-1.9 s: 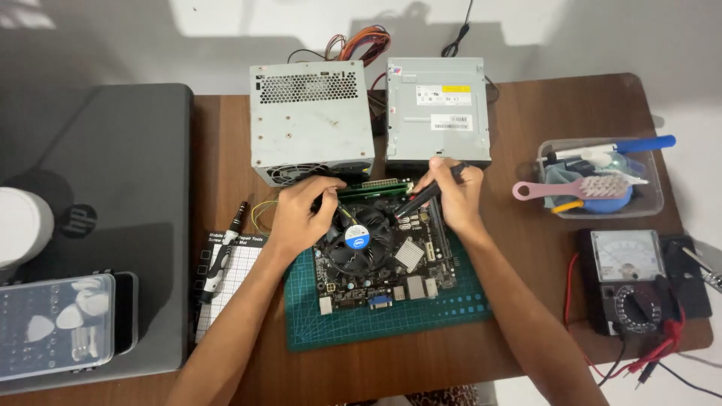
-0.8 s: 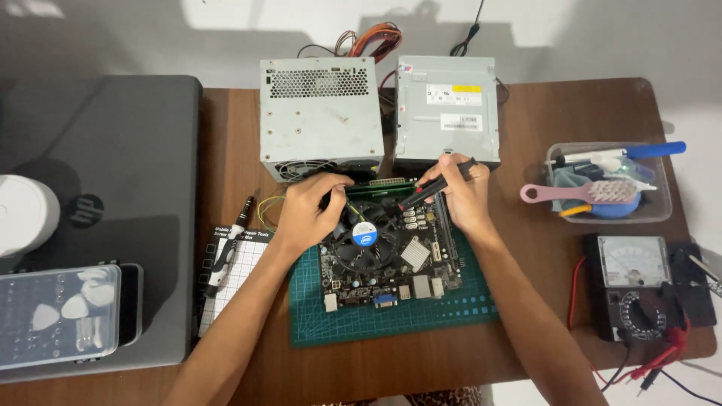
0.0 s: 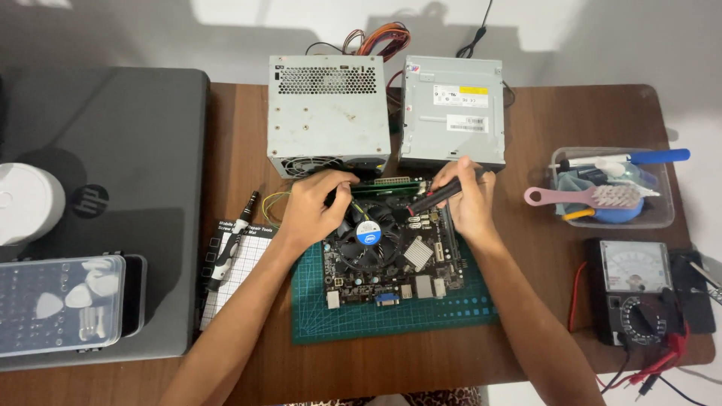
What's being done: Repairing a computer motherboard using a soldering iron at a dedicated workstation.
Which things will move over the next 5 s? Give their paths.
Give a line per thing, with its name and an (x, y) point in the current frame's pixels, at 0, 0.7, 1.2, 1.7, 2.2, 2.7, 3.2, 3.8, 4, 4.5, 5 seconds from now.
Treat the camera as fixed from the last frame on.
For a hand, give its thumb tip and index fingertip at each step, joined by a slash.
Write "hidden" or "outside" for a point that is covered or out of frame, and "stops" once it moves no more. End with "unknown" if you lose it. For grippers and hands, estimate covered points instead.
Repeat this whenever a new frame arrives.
black cleaning brush pen with red slider: (442, 193) (434, 190) (438, 190) (439, 187) (438, 188) (438, 188) (443, 185) (439, 182) (424, 181) (405, 182) (412, 186)
left hand: (345, 177)/(360, 181) (342, 178)/(359, 181) (335, 179)/(355, 177) (335, 177)/(355, 179) (330, 176)/(350, 190) (338, 176)/(353, 186) (347, 177)/(348, 192) (335, 175)/(350, 191) (329, 173)/(345, 192) (327, 179)/(346, 193) (338, 182)/(344, 194)
right hand: (465, 158)/(441, 185) (468, 167)/(433, 183) (475, 156)/(437, 182) (482, 153)/(439, 178) (478, 154)/(437, 176) (476, 155)/(437, 175) (484, 152)/(444, 174) (445, 159)/(439, 172) (433, 158)/(426, 171) (393, 165)/(403, 172) (411, 158)/(417, 175)

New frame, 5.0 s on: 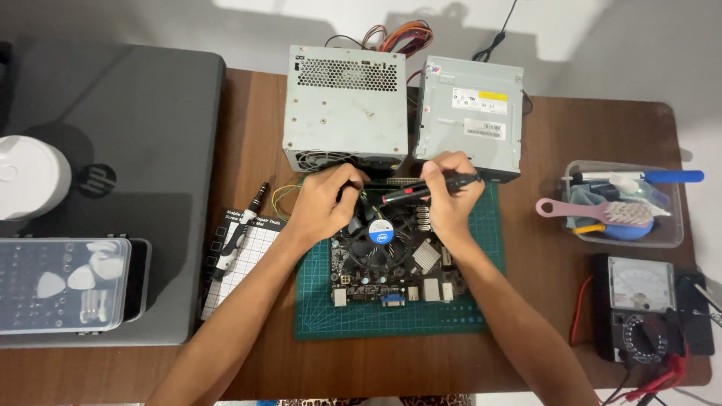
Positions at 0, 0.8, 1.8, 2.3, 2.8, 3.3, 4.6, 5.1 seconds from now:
right hand: (428, 160)/(432, 177) (478, 153)/(430, 173) (480, 157)/(426, 172) (483, 155)/(428, 171) (473, 150)/(427, 172) (435, 154)/(422, 174) (452, 147)/(420, 169) (459, 151)/(418, 170)

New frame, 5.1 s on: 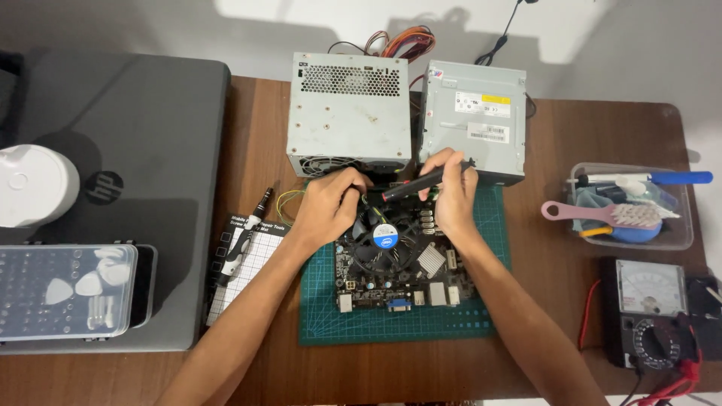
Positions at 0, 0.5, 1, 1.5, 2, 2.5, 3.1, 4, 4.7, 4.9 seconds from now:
black cleaning brush pen with red slider: (425, 182) (430, 192) (434, 191) (432, 193) (435, 195) (431, 189) (426, 190) (413, 193) (415, 210) (446, 181)
right hand: (463, 155)/(422, 174) (457, 152)/(428, 185) (451, 155)/(428, 186) (443, 155)/(424, 189) (444, 153)/(426, 190) (452, 148)/(424, 184) (450, 153)/(421, 183) (403, 176)/(401, 183) (399, 203)/(405, 210) (440, 153)/(438, 167)

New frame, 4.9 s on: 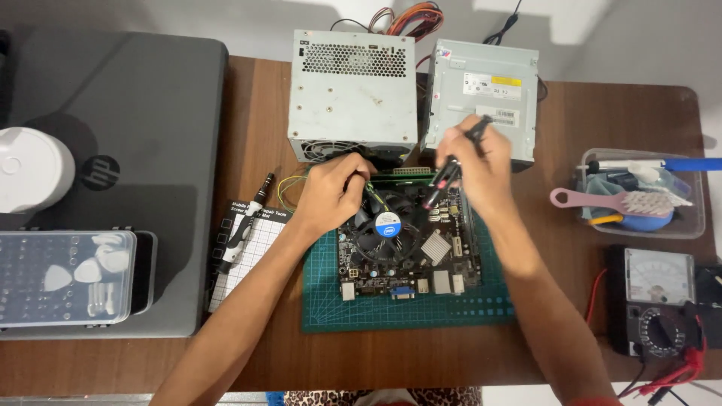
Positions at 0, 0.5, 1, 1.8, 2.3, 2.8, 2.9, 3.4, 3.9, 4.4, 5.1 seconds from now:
black cleaning brush pen with red slider: (453, 167) (448, 167) (442, 174) (451, 195) (452, 188) (461, 175) (462, 176) (479, 175) (472, 191) (472, 201) (463, 217)
right hand: (448, 137)/(445, 152) (431, 167)/(433, 177) (423, 171)/(428, 181) (434, 210)/(419, 201) (435, 204)/(422, 198) (439, 192)/(441, 185) (435, 189)/(443, 185) (457, 176)/(482, 192) (454, 206)/(465, 213) (448, 224)/(445, 219) (443, 237)/(443, 231)

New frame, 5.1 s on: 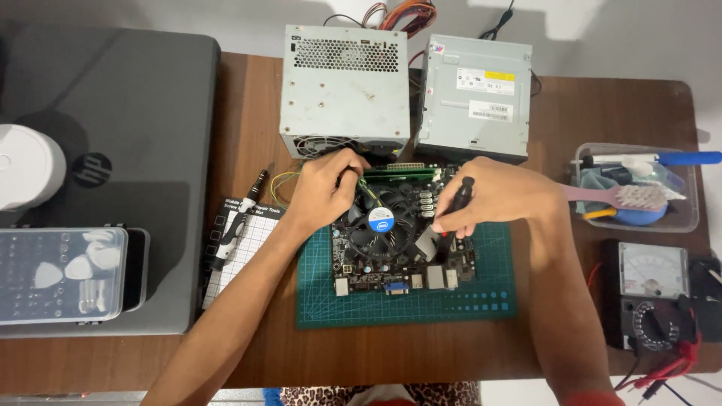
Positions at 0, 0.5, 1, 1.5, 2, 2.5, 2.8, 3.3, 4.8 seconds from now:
black cleaning brush pen with red slider: (456, 210) (453, 216) (451, 189) (459, 185) (463, 194) (472, 202) (470, 196) (464, 193) (443, 233)
right hand: (436, 230)/(436, 225) (436, 241)/(424, 230) (425, 205)/(425, 205) (441, 198)/(440, 202) (442, 208)/(437, 203) (451, 220)/(441, 221) (445, 217)/(446, 217) (445, 213)/(441, 212) (432, 258)/(413, 252)

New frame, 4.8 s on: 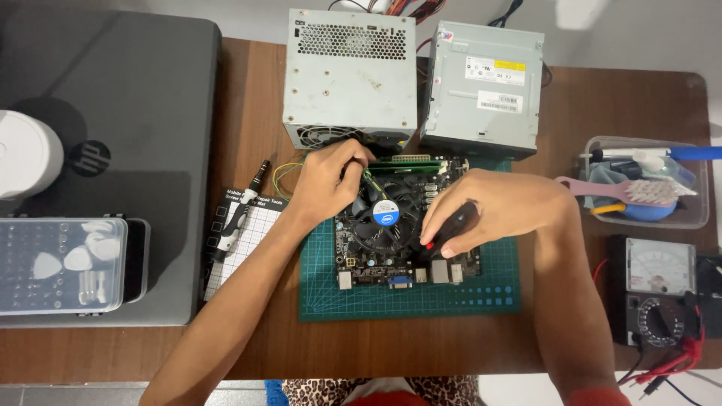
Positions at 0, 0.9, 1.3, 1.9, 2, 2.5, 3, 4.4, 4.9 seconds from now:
black cleaning brush pen with red slider: (450, 228) (461, 165) (465, 157) (456, 148) (455, 150) (453, 142) (455, 166) (463, 169) (469, 169)
right hand: (439, 253)/(418, 247) (449, 188)/(441, 180) (453, 178)/(446, 173) (434, 170)/(432, 163) (431, 174)/(428, 164) (432, 160)/(429, 152) (432, 190)/(434, 177) (452, 145)/(453, 165) (460, 145)/(464, 163)

